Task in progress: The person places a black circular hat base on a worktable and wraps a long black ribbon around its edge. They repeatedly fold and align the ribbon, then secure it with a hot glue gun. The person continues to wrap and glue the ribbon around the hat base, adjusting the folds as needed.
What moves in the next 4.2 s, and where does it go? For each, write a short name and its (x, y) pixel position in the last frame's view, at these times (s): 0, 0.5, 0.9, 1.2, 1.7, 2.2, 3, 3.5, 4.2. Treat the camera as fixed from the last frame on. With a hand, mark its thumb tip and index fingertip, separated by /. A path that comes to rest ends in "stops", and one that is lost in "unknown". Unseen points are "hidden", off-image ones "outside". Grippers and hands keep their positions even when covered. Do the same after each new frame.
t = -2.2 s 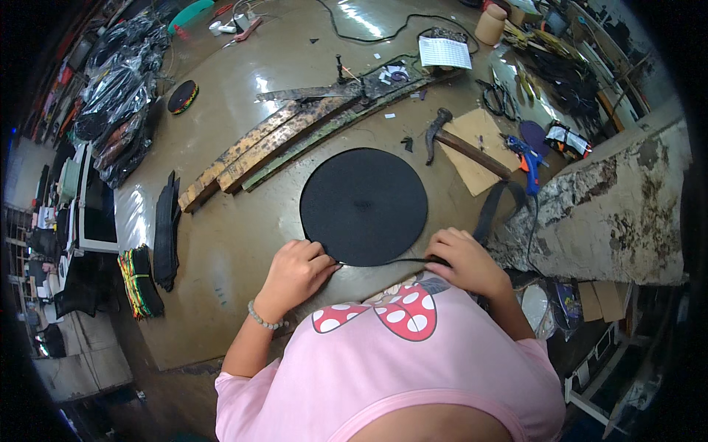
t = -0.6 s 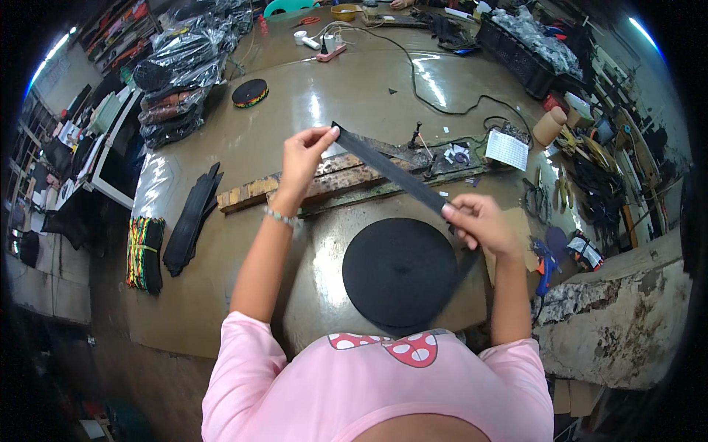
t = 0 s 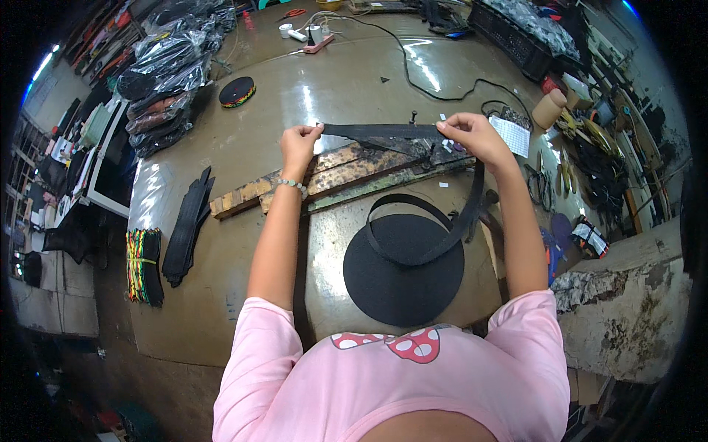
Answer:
bunch of cut black ribbon strips: hidden hidden (372, 142) (371, 150) (371, 150) (372, 145) (367, 149) (370, 147) (353, 152)
right hand: (441, 126)/(446, 136) (437, 151)/(446, 159) (375, 111)/(378, 115) (333, 126)/(335, 123) (439, 135)/(448, 146) (440, 131)/(448, 138) (412, 122)/(425, 125) (442, 153)/(451, 163) (333, 125)/(339, 121)

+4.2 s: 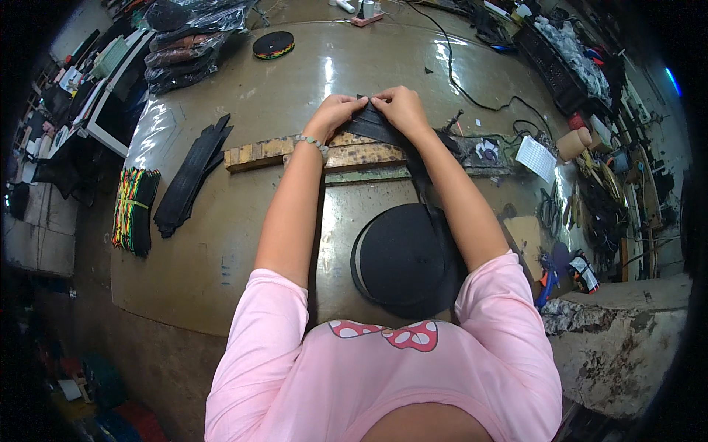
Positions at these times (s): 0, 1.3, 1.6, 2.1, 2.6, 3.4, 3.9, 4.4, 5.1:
bunch of cut black ribbon strips: (387, 131) (387, 131) (387, 131) (404, 134) stops
right hand: (373, 101)/(378, 99) (392, 96)/(395, 95) (379, 104)/(385, 102) (487, 143)/(490, 153) (493, 142)/(492, 150) (411, 108)/(419, 102) (471, 118)/(475, 122) (482, 122)/(493, 137) (511, 147)/(506, 155)

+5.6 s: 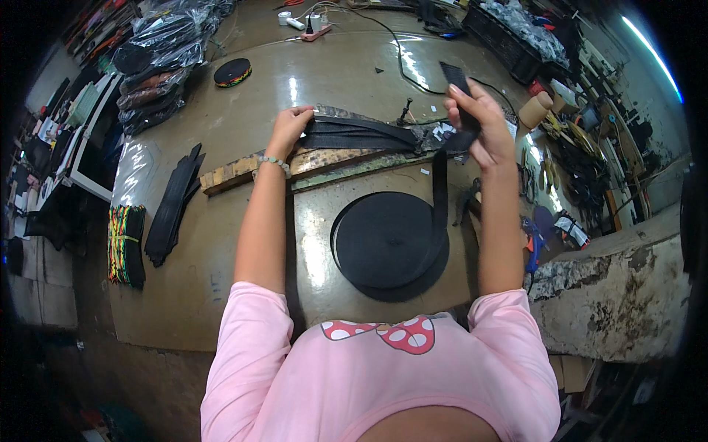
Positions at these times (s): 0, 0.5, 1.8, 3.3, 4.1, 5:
right hand: (453, 89)/(449, 84) (326, 101)/(330, 108) (435, 139)/(443, 147) (425, 139)/(433, 148) (329, 108)/(333, 105) (428, 118)/(430, 127)

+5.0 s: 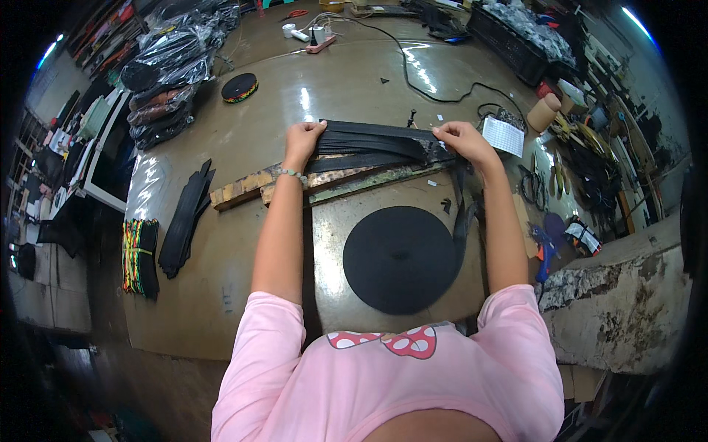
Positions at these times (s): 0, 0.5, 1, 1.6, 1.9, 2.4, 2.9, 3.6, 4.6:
bunch of cut black ribbon strips: (368, 147) (368, 147) (365, 145) (366, 149) (366, 149) (366, 149) (366, 149) (366, 149) (363, 168)
left hand: (325, 123)/(321, 131) (323, 124)/(319, 132) (321, 125)/(316, 126) (393, 113)/(396, 125) (353, 84)/(351, 82) (318, 118)/(312, 121) (319, 125)/(314, 126) (318, 124)/(306, 110) (353, 177)/(358, 148)
right hand: (433, 129)/(436, 138) (434, 140)/(435, 140) (443, 142)/(444, 142) (415, 154)/(405, 135) (412, 161)/(407, 135) (447, 127)/(444, 134) (443, 125)/(442, 131) (456, 133)/(458, 141) (500, 122)/(487, 114)

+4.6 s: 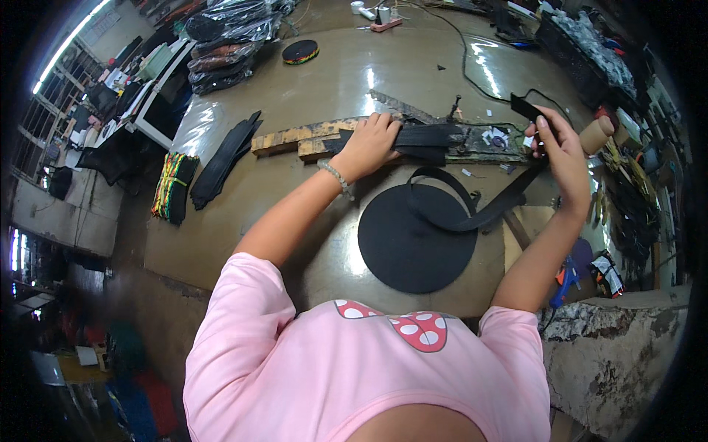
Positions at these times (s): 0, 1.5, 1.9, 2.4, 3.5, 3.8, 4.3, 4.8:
large roll of black webbing ribbon: (416, 236) (415, 238) (415, 238) (415, 238) (415, 238) (415, 238) (411, 242) (420, 221)
bunch of cut black ribbon strips: (398, 140) (227, 155) stops
left hand: (390, 150)/(400, 122) (307, 153)/(301, 122) (146, 22)/(149, 17) (133, 37)/(125, 32) outside (409, 185)/(420, 175) (404, 243)/(409, 235) (405, 223)/(419, 218)
right hand: (539, 119)/(529, 110) (531, 194)/(549, 181) (284, 249)/(299, 231) (284, 281)/(289, 266) (279, 314)/(278, 285) (371, 248)/(380, 227) (354, 301)/(348, 274) (456, 358)/(456, 353)

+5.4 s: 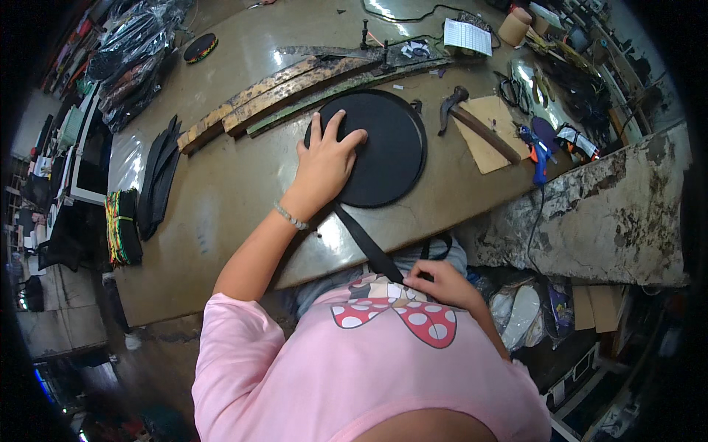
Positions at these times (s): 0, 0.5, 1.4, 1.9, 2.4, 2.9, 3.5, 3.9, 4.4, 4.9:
large roll of black webbing ribbon: (365, 147) (364, 149) (364, 154) (358, 150) (359, 157) (358, 165) (358, 161) (354, 162) (352, 163) (364, 159)
left hand: (352, 151)/(361, 136) (345, 155)/(359, 140) (336, 151)/(357, 138) (338, 150)/(356, 142) (337, 151)/(350, 146) (320, 163)/(347, 154) (308, 163)/(339, 152) (312, 162)/(346, 149) (323, 157)/(349, 147) (327, 155)/(360, 142)
right hand: (409, 277)/(415, 277) (388, 279)/(389, 274) (467, 255)/(468, 257) (438, 262)/(438, 259) (413, 281)/(416, 267) (420, 287)/(422, 270) (413, 277)/(407, 269) (447, 274)/(451, 252) (473, 273)/(486, 250) (487, 264)/(494, 254)

